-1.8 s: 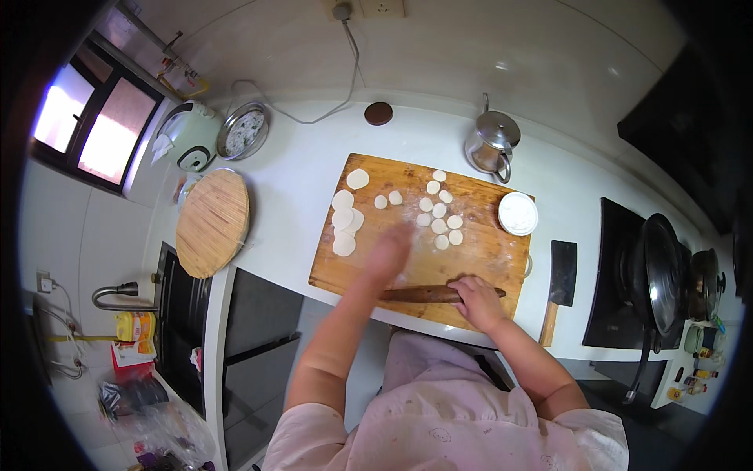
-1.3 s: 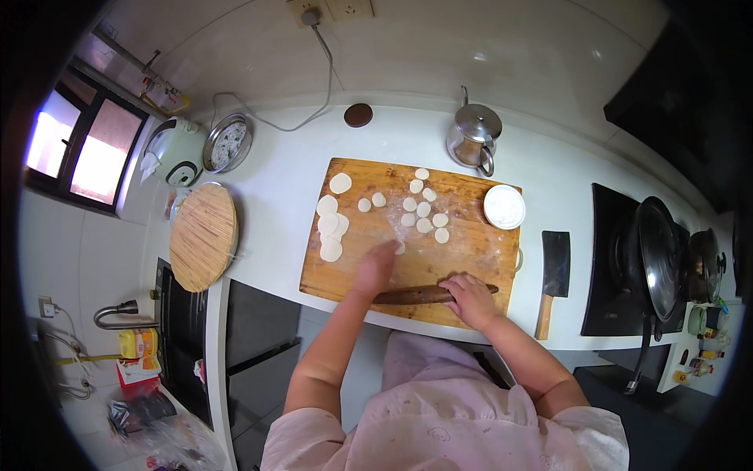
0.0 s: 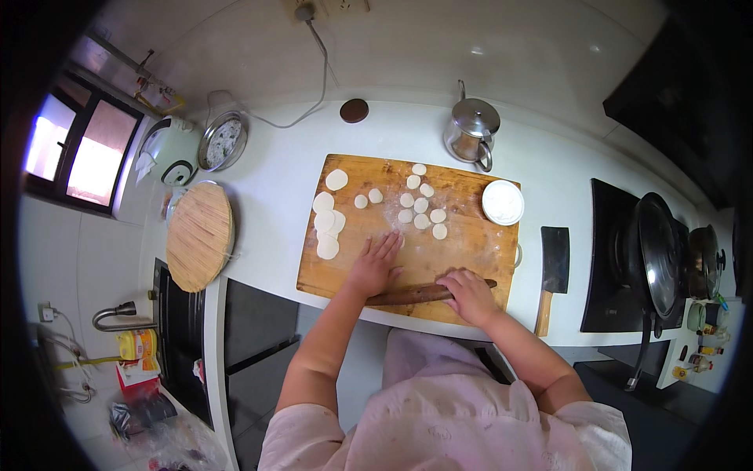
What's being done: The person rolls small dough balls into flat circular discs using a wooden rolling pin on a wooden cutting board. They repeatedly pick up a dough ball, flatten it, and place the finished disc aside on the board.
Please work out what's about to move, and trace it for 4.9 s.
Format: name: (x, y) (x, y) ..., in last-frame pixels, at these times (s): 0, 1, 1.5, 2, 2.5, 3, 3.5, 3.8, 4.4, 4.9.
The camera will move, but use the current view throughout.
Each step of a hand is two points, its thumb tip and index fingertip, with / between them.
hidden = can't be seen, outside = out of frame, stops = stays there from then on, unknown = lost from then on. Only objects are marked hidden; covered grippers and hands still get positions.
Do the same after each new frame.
dark wooden rolling pin: (424, 293) (422, 263) (420, 263) (420, 278) (420, 282) (421, 284) (414, 250) (411, 265) (411, 258) (414, 289)
small white dough piece: (397, 240) (410, 251) (418, 256) (418, 260) (400, 244) (406, 263) stops
left hand: (401, 272)/(399, 239) (394, 268)/(381, 239) (393, 272)/(380, 243) (410, 264)/(402, 245) (403, 252)/(399, 244) (395, 279)/(398, 253) (386, 249)/(370, 220) (384, 271)/(366, 241) (386, 257)/(374, 228) (407, 258)/(405, 245)
right hand: (449, 302)/(440, 283) (433, 264)/(435, 233) (430, 269)/(430, 235) (437, 299)/(435, 271) (443, 297)/(437, 275) (446, 295)/(436, 275) (425, 242)/(430, 210) (421, 272)/(421, 237) (423, 254)/(433, 221) (434, 299)/(427, 276)

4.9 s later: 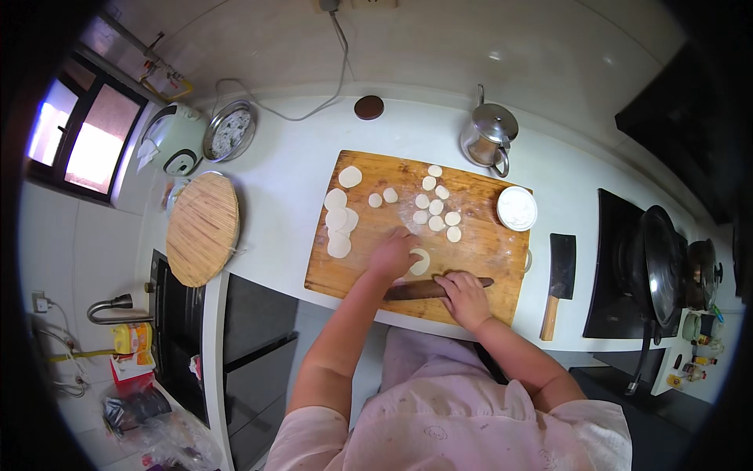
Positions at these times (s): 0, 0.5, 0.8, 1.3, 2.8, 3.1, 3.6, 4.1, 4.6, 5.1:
dark wooden rolling pin: (424, 290) (425, 297) (428, 301) (441, 305) (434, 278) (433, 263) (440, 275) (440, 295) (438, 296) (437, 267)
small white dough piece: (419, 261) (399, 266) (401, 265) (397, 265) (436, 274) stops
left hand: (417, 258)/(416, 244) (385, 275)/(391, 269) (396, 295)/(404, 264) (397, 291)/(395, 257) (411, 286)/(402, 252) (406, 261)/(393, 230) (418, 274)/(415, 239) (408, 311)/(412, 278) (411, 315)/(410, 284) (414, 270)/(407, 239)
right hand: (443, 300)/(438, 277) (446, 304)/(440, 285) (451, 307)/(442, 289) (463, 312)/(454, 292) (447, 282)/(451, 249) (441, 251)/(447, 220) (453, 274)/(467, 242) (459, 310)/(459, 283) (467, 304)/(457, 289) (455, 264)/(461, 234)

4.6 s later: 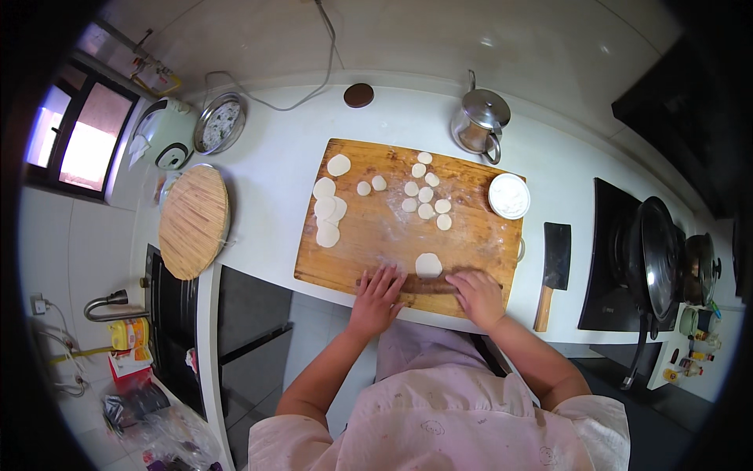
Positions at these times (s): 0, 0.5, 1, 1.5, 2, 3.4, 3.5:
dark wooden rolling pin: (429, 285) (428, 256) (428, 287) stops
small white dough piece: (428, 265) (428, 265) (430, 263) (323, 205) stops
left hand: (402, 304)/(401, 273) (404, 259)/(397, 227) (430, 252)/(427, 237) (392, 233)/(392, 229) (377, 206)/(379, 183) (409, 237)/(405, 203) (416, 236)/(413, 201)
right hand: (458, 294)/(449, 278) (446, 252)/(452, 222) (453, 298)/(451, 275) stops

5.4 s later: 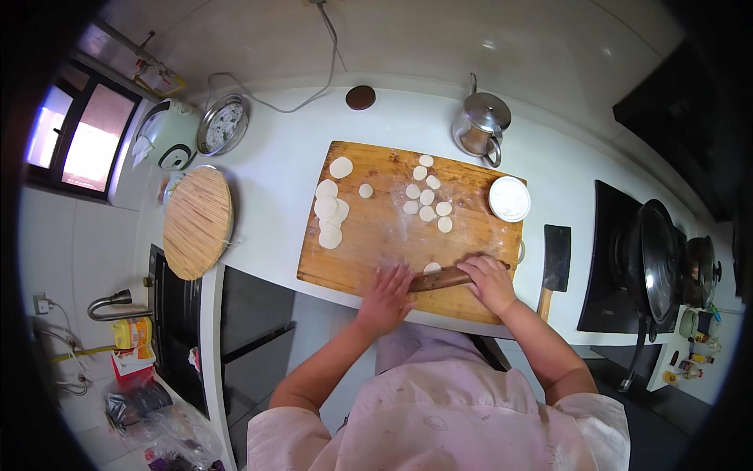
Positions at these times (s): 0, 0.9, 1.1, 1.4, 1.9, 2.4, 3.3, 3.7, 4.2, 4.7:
dark wooden rolling pin: (440, 279) (427, 259) (430, 270) (432, 285) (429, 284) (430, 286) (418, 259) (418, 250) (430, 273) (420, 243)
small white dough piece: (432, 270) (432, 270) (432, 270) (430, 268) (399, 236) (416, 252) (409, 248) stops
left hand: (410, 294)/(410, 260) (405, 270)/(389, 239) (405, 274)/(395, 248) (425, 264)/(416, 253) (398, 243)/(396, 230) (408, 274)/(412, 243) (389, 267)/(376, 233) (390, 247)/(377, 221) (406, 273)/(401, 245) (396, 235)/(382, 204)
right hand: (468, 287)/(460, 266) (442, 255)/(444, 220) (448, 276)/(453, 242) (453, 300)/(452, 275) (455, 295)/(450, 275) (455, 294)/(450, 274) (433, 272)/(438, 235) (433, 256)/(439, 223) (451, 283)/(442, 263) (434, 235)/(445, 205)

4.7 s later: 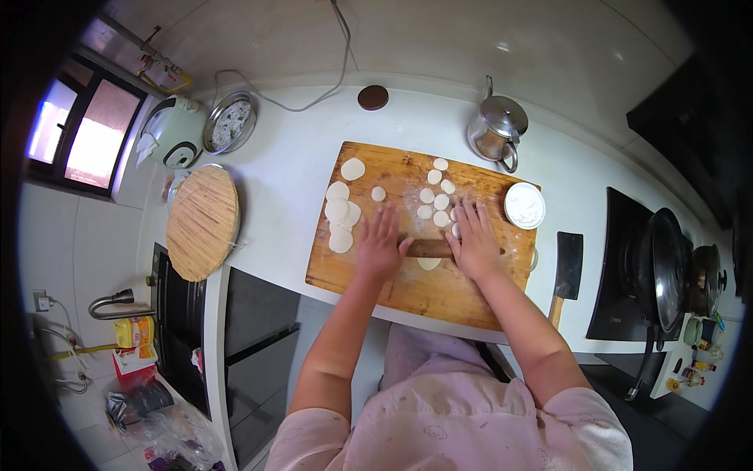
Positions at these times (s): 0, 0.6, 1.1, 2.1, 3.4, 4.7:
dark wooden rolling pin: (432, 248) (438, 250) (432, 289) (428, 269) (434, 291) (433, 294)
small white dough piece: (428, 260) (428, 260) (435, 261) (427, 258) (434, 264) (366, 222)
left hand: (408, 240)/(394, 208) (414, 235)/(408, 208) (425, 256)/(421, 245) (401, 272)/(390, 240) (424, 268)/(431, 252) (416, 296)/(412, 264)
right hand: (447, 241)/(458, 210) (456, 243)/(470, 211) (452, 298)/(444, 280) (441, 280)/(443, 243) (454, 302)/(449, 282) (452, 312)/(452, 283)

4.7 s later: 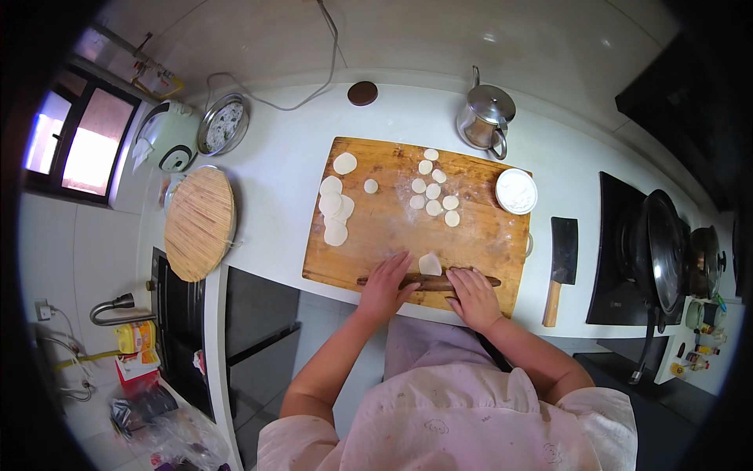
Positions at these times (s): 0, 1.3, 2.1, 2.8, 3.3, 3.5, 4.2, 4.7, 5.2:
dark wooden rolling pin: (429, 283) (440, 285) (444, 286) (449, 279) (436, 243) (437, 257) (437, 273) (437, 283) (433, 303)
small white dough piece: (371, 186) (372, 185) (434, 236) (434, 257) (435, 254) (435, 254) (433, 254) (395, 238) (416, 262)
left hand: (412, 285)/(407, 254) (383, 208)/(375, 183) (431, 242)/(430, 224) (423, 279)/(431, 253) (413, 246)/(402, 213) (413, 265)/(403, 231) (423, 259)/(416, 241) (396, 246)/(394, 236) (403, 290)/(415, 260)
right hand: (450, 300)/(448, 272) (473, 296)/(465, 278) (471, 297)/(464, 278) (476, 288)/(468, 271) (454, 246)/(460, 213) (454, 266)/(459, 231) (454, 293)/(453, 264) (461, 298)/(454, 277) (460, 305)/(448, 293)

